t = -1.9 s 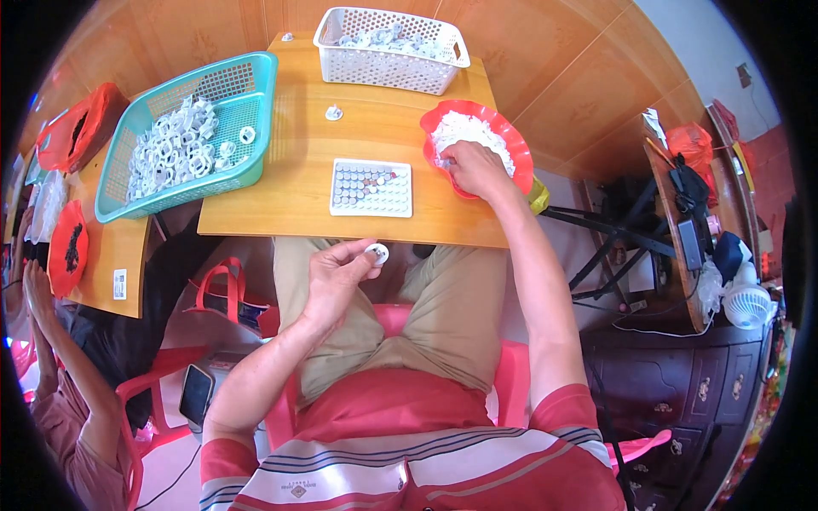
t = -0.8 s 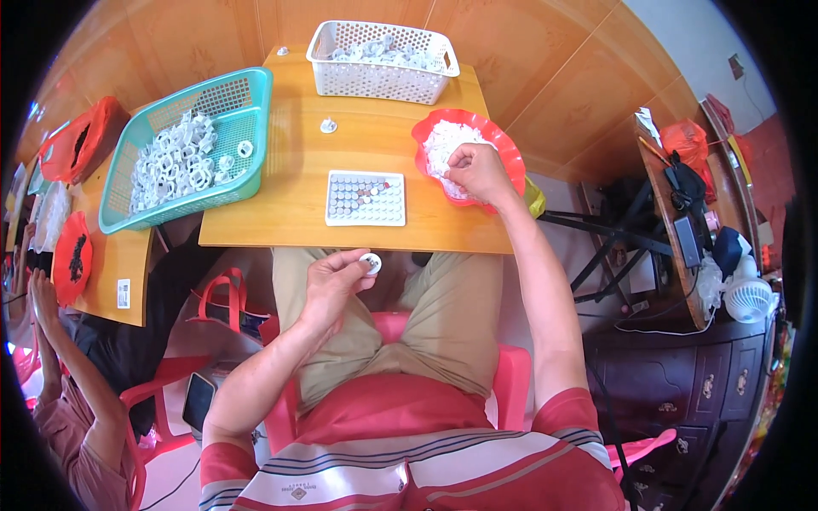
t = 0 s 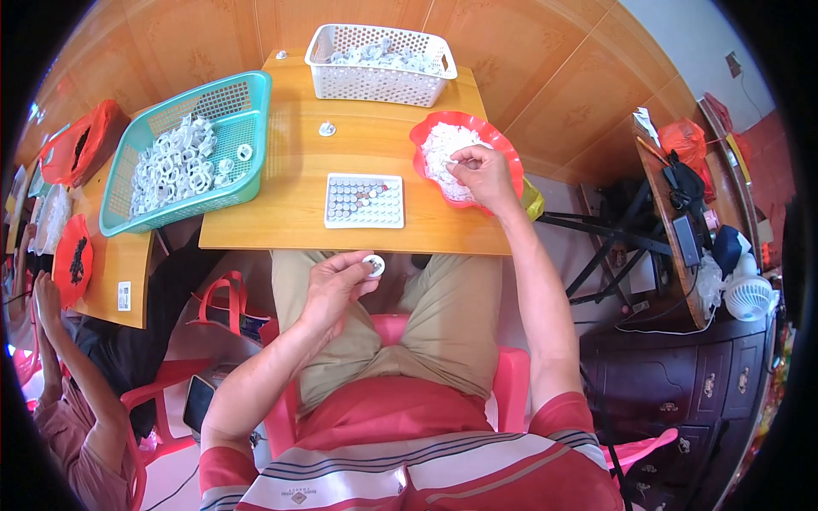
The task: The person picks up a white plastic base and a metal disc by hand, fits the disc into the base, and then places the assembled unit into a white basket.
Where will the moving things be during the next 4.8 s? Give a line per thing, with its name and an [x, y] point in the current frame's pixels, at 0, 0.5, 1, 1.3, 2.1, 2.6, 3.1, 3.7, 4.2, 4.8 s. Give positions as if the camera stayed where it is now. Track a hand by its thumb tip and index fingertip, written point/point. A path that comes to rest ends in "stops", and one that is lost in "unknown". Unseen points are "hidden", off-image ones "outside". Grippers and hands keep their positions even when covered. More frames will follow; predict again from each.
white round plastic base: [373, 266] [372, 259] [376, 261] [376, 262] [375, 267] [378, 268] [379, 265] [376, 263] [379, 265] [395, 247]
small white plastic cover: [451, 165] [412, 222] [388, 265] [386, 268] [379, 269] [380, 269] [382, 265] [379, 263] [381, 265] [396, 248]
right hand: [449, 166]/[451, 160] [417, 224]/[413, 216] [389, 262]/[385, 257] [387, 265]/[383, 260] [386, 268]/[384, 262] [389, 271]/[387, 265] [387, 269]/[391, 264] [386, 267]/[387, 267] [386, 265]/[389, 262] [404, 245]/[404, 242]

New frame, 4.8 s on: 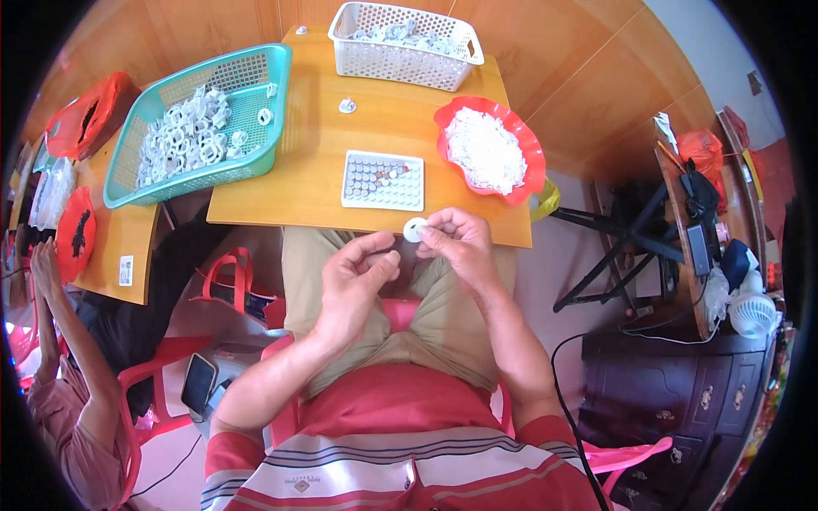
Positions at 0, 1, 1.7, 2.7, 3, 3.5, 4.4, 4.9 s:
white round plastic base: [265, 116] [265, 116] [265, 116] [247, 94] [241, 86] [337, 179] [357, 194] [373, 199]
left hand: [395, 257]/[394, 239] outside outside/[473, 493] [257, 115]/[263, 108] [267, 90]/[261, 85] [345, 181]/[337, 173] [363, 197]/[358, 189] [374, 201]/[371, 190]
right hand: [425, 229]/[425, 225] [450, 113]/[449, 111] [442, 168]/[440, 161] [459, 199]/[456, 195] [426, 191]/[425, 185] [418, 178]/[414, 171] [427, 177]/[426, 173] [426, 186]/[423, 180]

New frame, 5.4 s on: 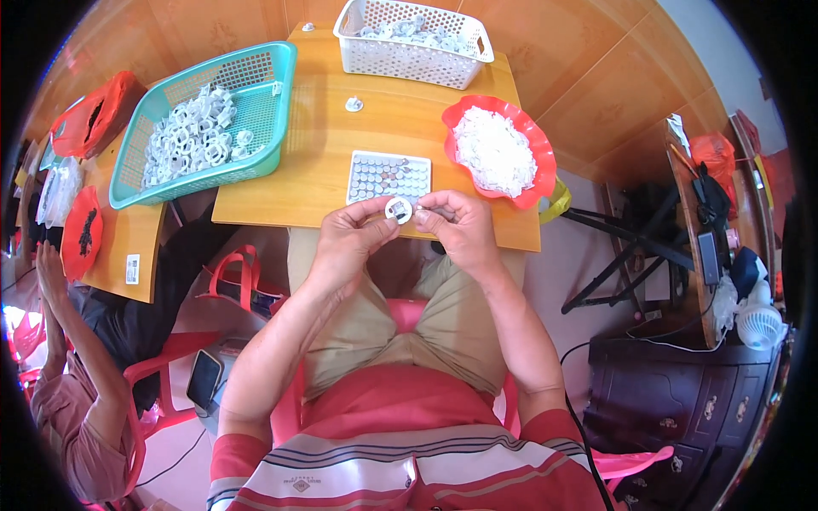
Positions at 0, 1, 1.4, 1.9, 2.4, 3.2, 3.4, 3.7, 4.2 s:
white round plastic base: [399, 210] [401, 225] [401, 227] [403, 229] [398, 222] [395, 221] [389, 219] stops
small metal disc: [418, 208] [410, 214] [404, 210] [404, 213] [410, 209] [401, 216] [397, 218] [391, 220] hidden
left hand: [391, 221]/[392, 201] [398, 237]/[397, 213] [401, 239]/[400, 218] [392, 228]/[393, 218] [387, 226]/[387, 208] [388, 228]/[391, 214] stops
right hand: [421, 214]/[417, 206] [413, 218]/[412, 211] [408, 218]/[407, 210] [412, 215]/[412, 207] [417, 213]/[414, 204] [410, 214]/[408, 206] [408, 219]/[408, 209] [402, 223]/[401, 216] [402, 225]/[399, 221]

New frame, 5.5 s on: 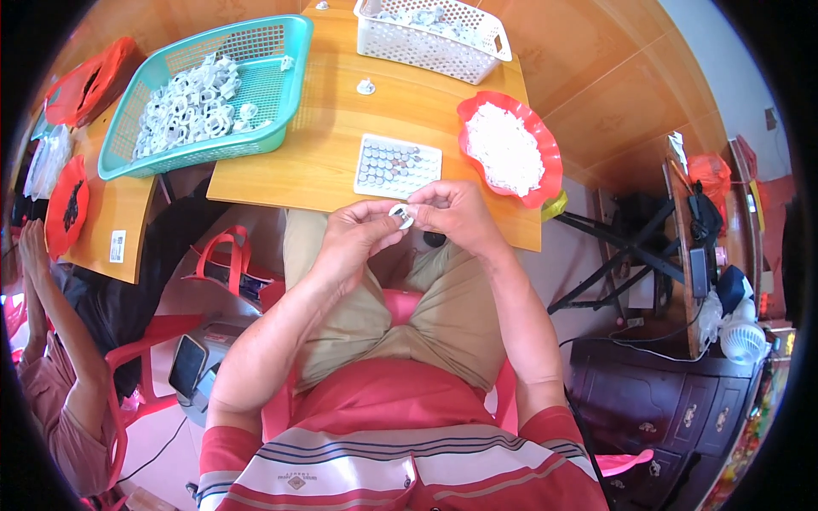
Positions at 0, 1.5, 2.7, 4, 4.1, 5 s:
right hand: [413, 210]/[410, 205] [430, 161]/[428, 158] [442, 175]/[437, 172] [441, 196]/[440, 190] [438, 197]/[438, 192] [413, 219]/[410, 212]

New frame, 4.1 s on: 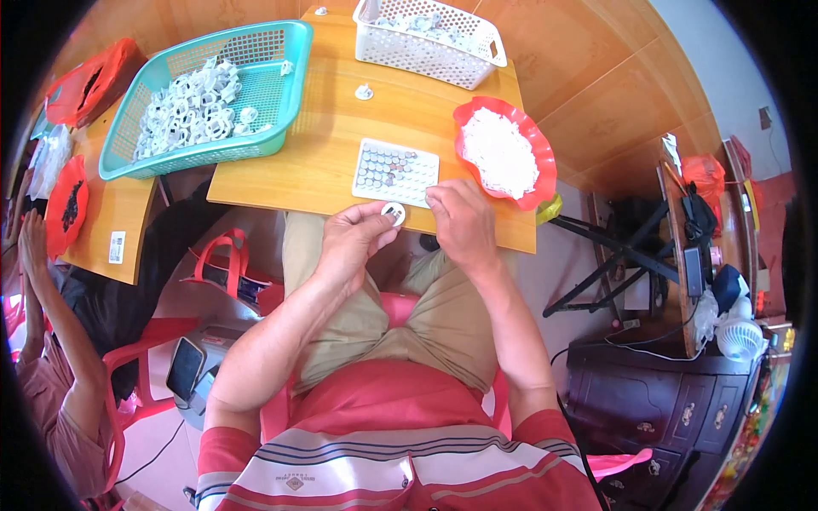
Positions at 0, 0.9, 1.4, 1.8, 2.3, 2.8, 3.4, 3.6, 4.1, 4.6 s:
right hand: [434, 200]/[434, 194] [409, 221]/[407, 214] [406, 224]/[402, 219] [405, 223]/[401, 218] [407, 221]/[405, 215] stops

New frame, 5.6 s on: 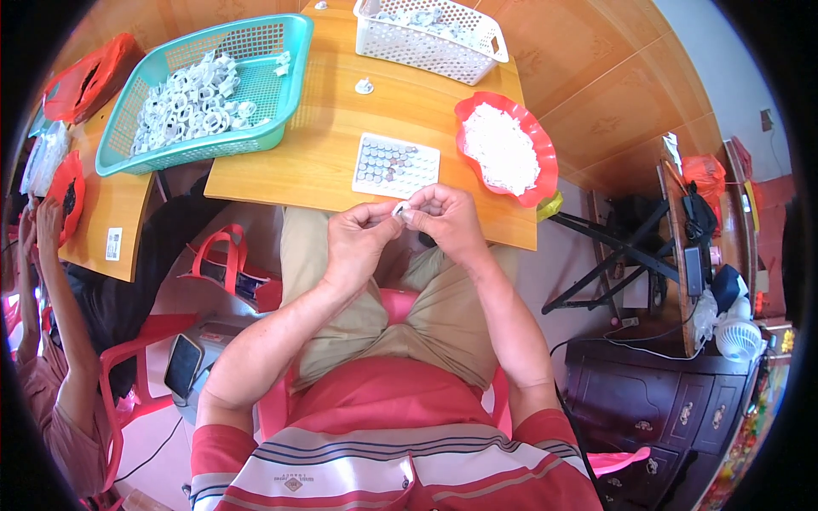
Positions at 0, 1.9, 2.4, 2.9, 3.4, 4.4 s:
white round plastic base: [401, 211] [415, 229] [412, 225] [406, 220] [399, 214] [398, 213]
small metal disc: [404, 213] [417, 232] [414, 227] [408, 221] [402, 216] hidden
left hand: [398, 218]/[399, 206] [407, 228]/[411, 219] [406, 224]/[411, 216] [400, 218]/[404, 212] [394, 212]/[398, 207] [393, 210]/[398, 204]
right hand: [408, 213]/[410, 208] [487, 159]/[477, 149] [482, 155]/[478, 150] [478, 157]/[480, 157] [484, 159]/[483, 158] [491, 166]/[490, 165]

